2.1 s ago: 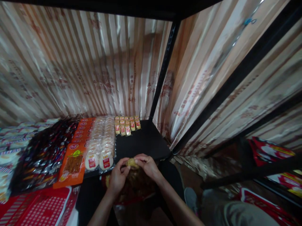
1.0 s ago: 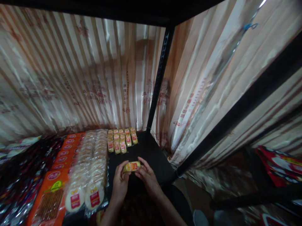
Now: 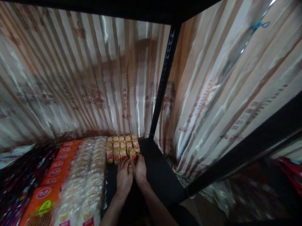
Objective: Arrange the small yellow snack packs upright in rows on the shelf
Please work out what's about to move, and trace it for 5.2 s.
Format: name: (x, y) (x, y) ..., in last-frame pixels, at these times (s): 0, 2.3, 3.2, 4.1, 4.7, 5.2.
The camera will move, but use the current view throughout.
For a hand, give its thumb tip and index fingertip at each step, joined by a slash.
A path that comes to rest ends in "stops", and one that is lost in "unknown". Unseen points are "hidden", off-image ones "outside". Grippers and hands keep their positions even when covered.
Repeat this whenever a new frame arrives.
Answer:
small yellow snack pack: hidden hidden outside (111, 167) (109, 160) (108, 161)
right hand: (133, 161)/(135, 156) outside outside/(121, 210) (115, 174)/(112, 166) (115, 167)/(113, 165) (114, 173)/(110, 170)

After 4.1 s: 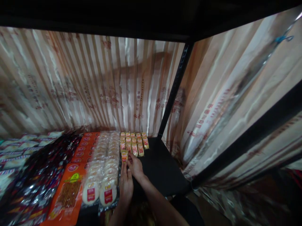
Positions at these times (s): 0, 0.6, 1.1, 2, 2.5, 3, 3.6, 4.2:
left hand: (128, 170)/(125, 163) (125, 162)/(125, 158) (126, 161)/(125, 157) (131, 221)/(133, 214) unknown
right hand: (128, 162)/(126, 156) (128, 157)/(126, 155) (127, 162)/(124, 159) (141, 216)/(135, 211) unknown

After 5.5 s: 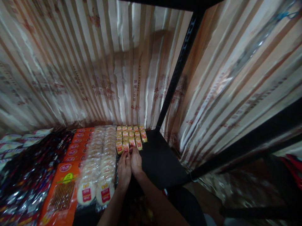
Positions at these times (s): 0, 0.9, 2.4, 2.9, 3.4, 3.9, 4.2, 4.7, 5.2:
small yellow snack pack: hidden hidden hidden hidden (142, 180) (137, 154) (134, 150) (134, 149) (134, 148)
left hand: (126, 158)/(127, 153) (138, 207)/(143, 204) outside/(138, 220) outside (139, 191)/(137, 178) (136, 174)/(136, 160) (132, 169)/(131, 156) (131, 165)/(131, 156) (130, 155)/(122, 146)
right hand: (130, 154)/(129, 152) (146, 196)/(141, 195) outside/(143, 206) outside (142, 182)/(140, 177) (138, 157)/(139, 151) (136, 153)/(138, 149) (138, 154)/(136, 151) (135, 153)/(139, 142)

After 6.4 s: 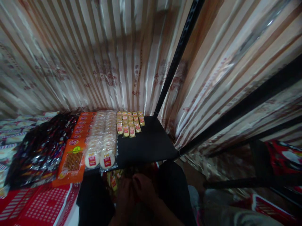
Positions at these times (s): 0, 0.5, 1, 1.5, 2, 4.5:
left hand: (131, 185)/(135, 181) (130, 204)/(131, 205) unknown
right hand: (136, 180)/(132, 179) (135, 205)/(137, 206) (127, 190)/(126, 192) unknown

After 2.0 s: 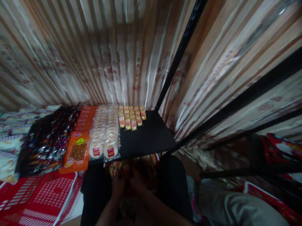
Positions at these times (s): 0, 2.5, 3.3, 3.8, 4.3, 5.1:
right hand: (127, 174)/(126, 167) (127, 137)/(124, 132) (139, 163)/(137, 161) (138, 164)/(137, 162) (140, 171)/(139, 169) (144, 161)/(144, 156)

